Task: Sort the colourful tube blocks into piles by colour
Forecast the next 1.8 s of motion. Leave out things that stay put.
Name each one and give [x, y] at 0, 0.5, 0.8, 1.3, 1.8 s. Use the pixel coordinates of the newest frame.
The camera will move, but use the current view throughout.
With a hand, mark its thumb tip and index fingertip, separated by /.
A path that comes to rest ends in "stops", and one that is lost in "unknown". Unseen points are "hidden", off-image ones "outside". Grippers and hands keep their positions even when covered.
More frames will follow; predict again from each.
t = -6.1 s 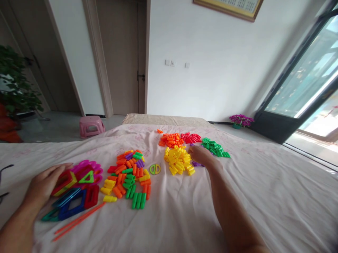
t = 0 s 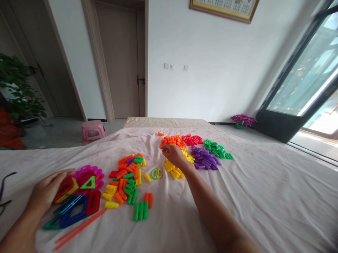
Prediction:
joined green and orange tube blocks: [143, 208] [141, 209] [145, 191] [145, 172] [140, 172]
right hand: [165, 154]/[161, 150] [148, 213]/[143, 202] [151, 197]/[149, 191] [151, 176]/[148, 174] [143, 177]/[142, 173]

